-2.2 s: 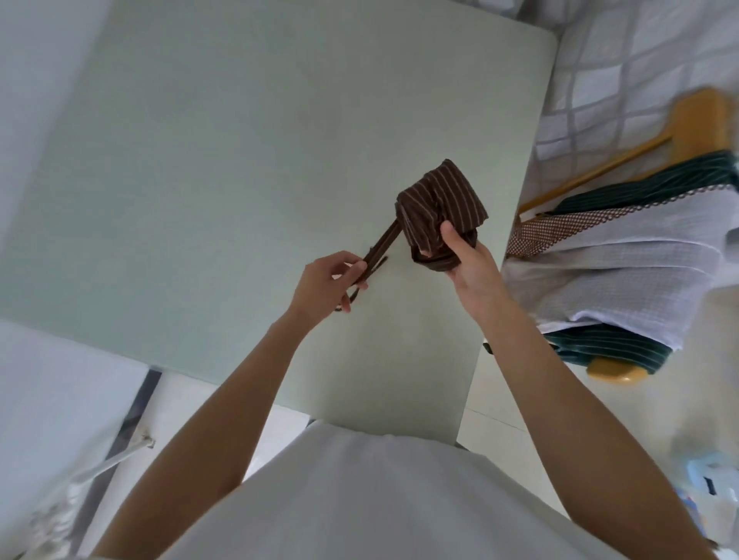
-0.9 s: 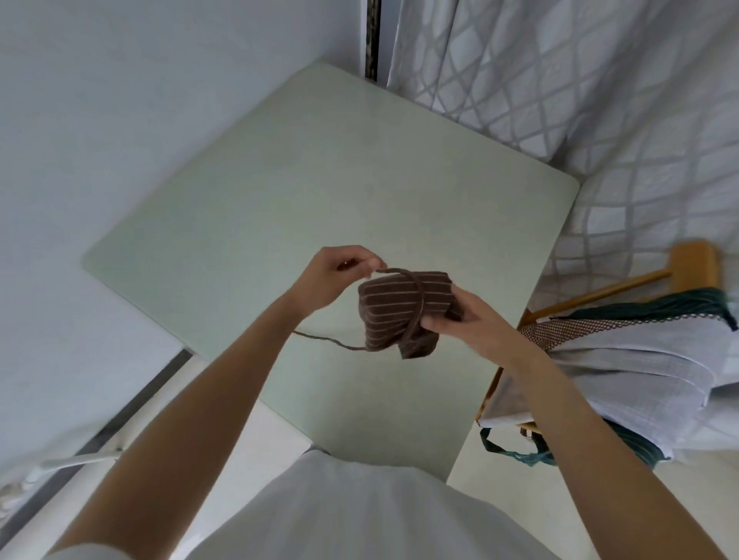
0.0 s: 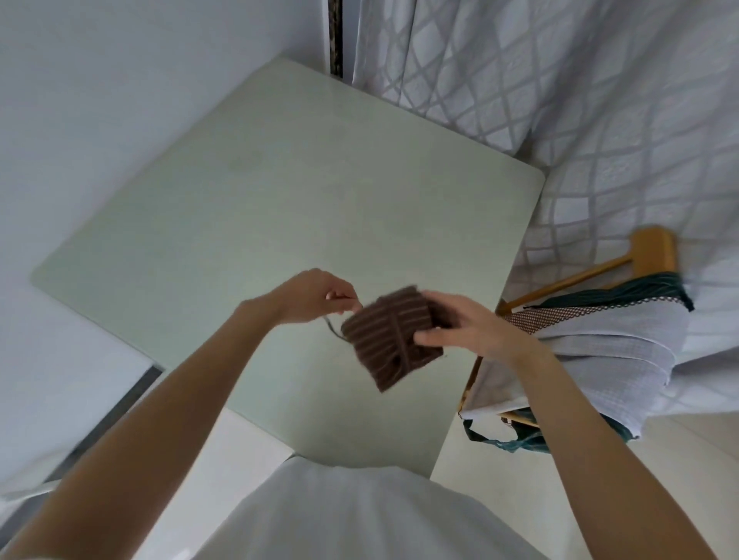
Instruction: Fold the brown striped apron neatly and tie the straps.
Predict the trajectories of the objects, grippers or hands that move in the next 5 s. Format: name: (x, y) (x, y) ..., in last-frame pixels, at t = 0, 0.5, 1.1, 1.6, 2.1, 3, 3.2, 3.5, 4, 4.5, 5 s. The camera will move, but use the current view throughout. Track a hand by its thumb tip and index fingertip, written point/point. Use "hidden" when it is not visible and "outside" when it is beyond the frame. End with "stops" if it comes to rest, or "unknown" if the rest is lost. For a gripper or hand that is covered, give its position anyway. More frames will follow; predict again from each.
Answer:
brown striped apron: (394, 336) (348, 279) (348, 290) (356, 285) (365, 289) (356, 305) (355, 304) (354, 303) (349, 302) (356, 298) (359, 304)
left hand: (358, 303)/(354, 312) (328, 282)/(329, 285) (337, 305)/(342, 294) (343, 312)/(343, 313) (316, 311)/(316, 312) (339, 303)/(336, 295) (342, 300)/(337, 293) (336, 300)/(342, 294) (314, 296)/(319, 296) (320, 303)/(311, 296) (357, 423)/(352, 401)
right hand: (408, 335)/(393, 308) (352, 289)/(347, 289) (357, 294)/(364, 266) (356, 308)/(350, 302) (337, 291)/(333, 300) (340, 302)/(336, 298) (350, 294)/(342, 289) (351, 297)/(342, 292) (354, 299)/(353, 294) (385, 304)/(387, 300) (372, 391)/(371, 387)

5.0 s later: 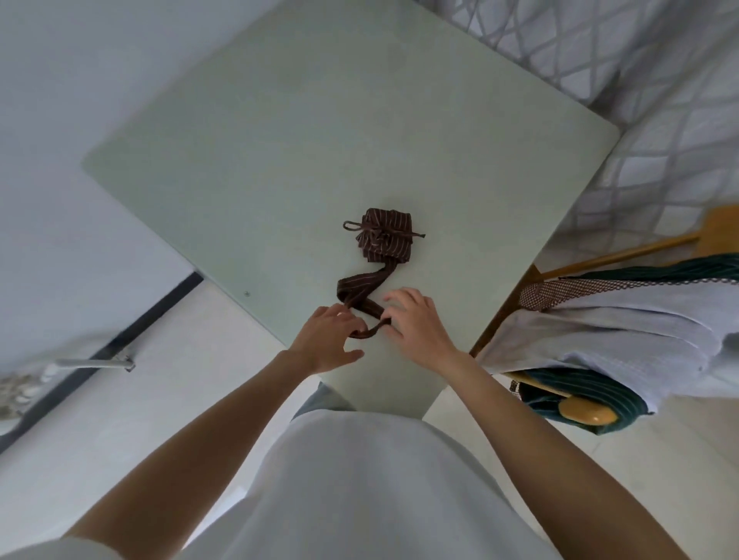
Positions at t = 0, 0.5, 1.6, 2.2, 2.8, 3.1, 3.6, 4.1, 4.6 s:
brown striped apron: (386, 234) (380, 262) outside outside hidden hidden hidden hidden outside
left hand: (365, 350)/(363, 330) (349, 232)/(349, 238) outside unknown
right hand: (385, 323)/(384, 319) (398, 213)/(397, 194) outside unknown

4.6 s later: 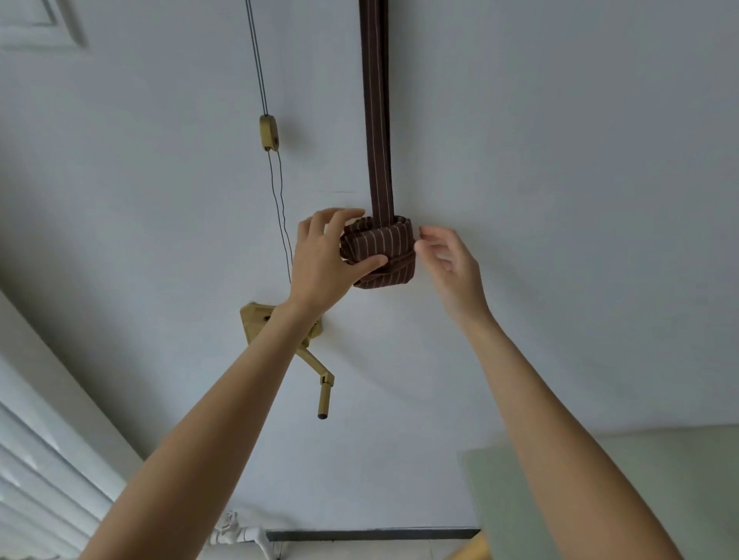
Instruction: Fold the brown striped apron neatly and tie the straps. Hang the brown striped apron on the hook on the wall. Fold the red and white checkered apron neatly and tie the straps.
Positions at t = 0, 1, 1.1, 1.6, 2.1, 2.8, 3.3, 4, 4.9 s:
left hand: (382, 255)/(360, 211) (449, 340)/(457, 328) (504, 427)/(511, 421) outside unknown
right hand: (419, 242)/(419, 229) (500, 339)/(497, 331) (557, 432)/(551, 429) outside unknown

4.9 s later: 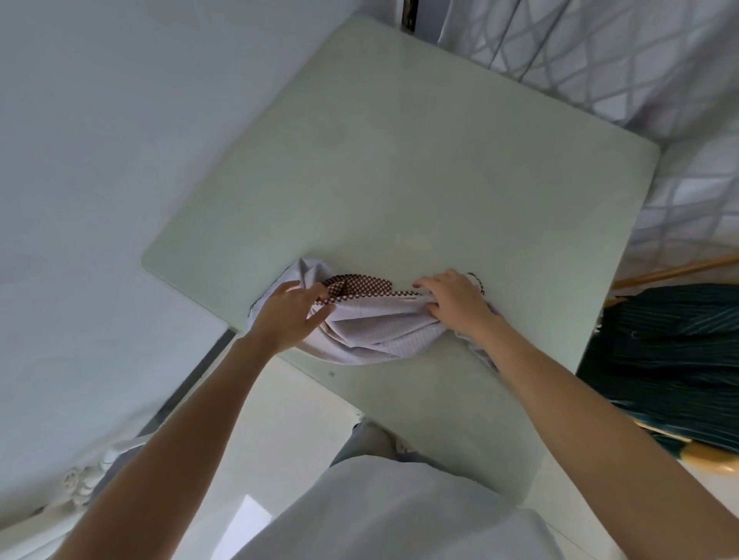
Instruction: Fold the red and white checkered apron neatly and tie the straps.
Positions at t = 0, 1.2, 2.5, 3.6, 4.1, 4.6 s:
red and white checkered apron: (369, 321) (406, 253) (398, 229) (398, 229) (398, 229) (413, 214)
left hand: (333, 304)/(324, 299) (363, 152)/(362, 122) (474, 248)/(476, 222) (524, 288)/(515, 272) (362, 339)/(369, 311) (355, 220)/(355, 219)
right hand: (427, 299)/(415, 280) (508, 150)/(511, 139) (522, 272)/(530, 261) (618, 259)/(616, 241) (451, 337)/(452, 306) (471, 223)/(470, 231)

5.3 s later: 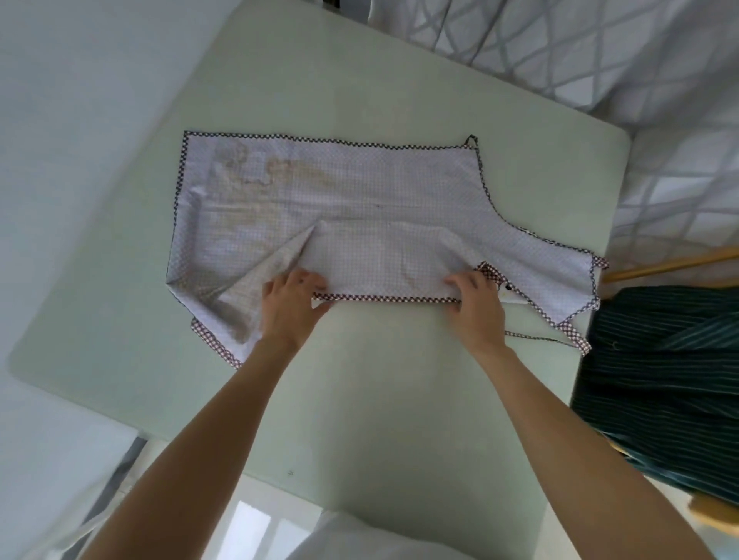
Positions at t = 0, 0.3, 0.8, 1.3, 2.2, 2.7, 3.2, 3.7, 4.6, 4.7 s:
red and white checkered apron: (375, 225) (375, 234) (372, 285) (379, 320) (369, 325) (357, 286) (356, 293) (360, 288) (369, 275) (375, 278)
left hand: (328, 302)/(321, 290) (299, 315)/(309, 307) (258, 446)/(260, 434) (235, 530)/(224, 527) (179, 368)/(181, 358) (214, 216)/(211, 218) (225, 210)/(223, 210) (362, 240)/(358, 216) (484, 284)/(481, 263) (513, 309)/(505, 278)
right hand: (457, 306)/(449, 284) (472, 318)/(459, 298) (473, 446)/(468, 443) (511, 479)/(508, 480) (540, 304)/(533, 313) (477, 180)/(478, 187) (454, 186)/(463, 189) (482, 262)/(503, 259) (558, 282)/(570, 273) (554, 319)/(575, 301)

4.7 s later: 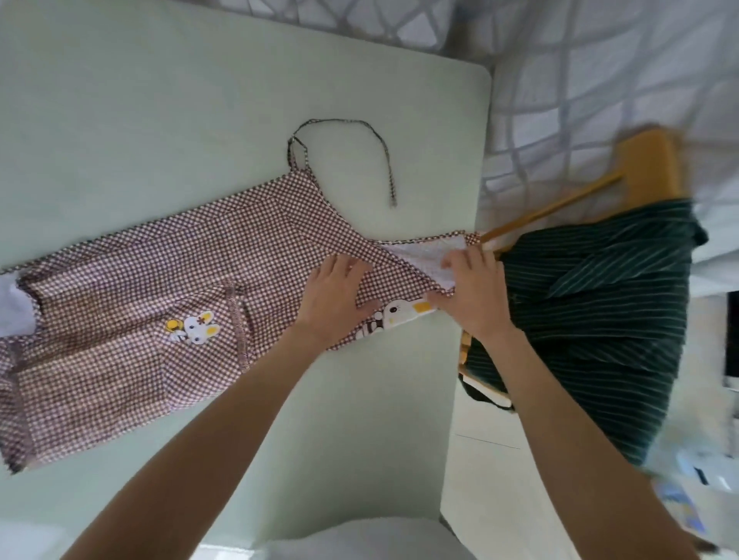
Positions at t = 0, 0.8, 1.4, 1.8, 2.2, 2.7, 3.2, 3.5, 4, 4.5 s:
red and white checkered apron: (231, 294) (257, 292) (256, 296) (255, 289) (234, 301) (201, 311) (206, 302) (206, 302) (197, 288) (209, 296)
left hand: (377, 297)/(368, 264) (395, 315)/(380, 255) (394, 313)/(384, 253) (402, 286)/(401, 238) (175, 400)/(159, 388) (18, 470)/(15, 470) (0, 486)/outside (19, 440)/(11, 419) (35, 433)/(6, 410) (93, 454)/(86, 437)
right hand: (428, 295)/(446, 271) (463, 277)/(479, 255) (479, 231)/(478, 221) (460, 224)/(464, 220) (304, 337)/(295, 326) (132, 416)/(124, 388) (151, 418)/(137, 389) (59, 360)/(53, 349) (24, 305)/(4, 282) (172, 428)/(172, 402)

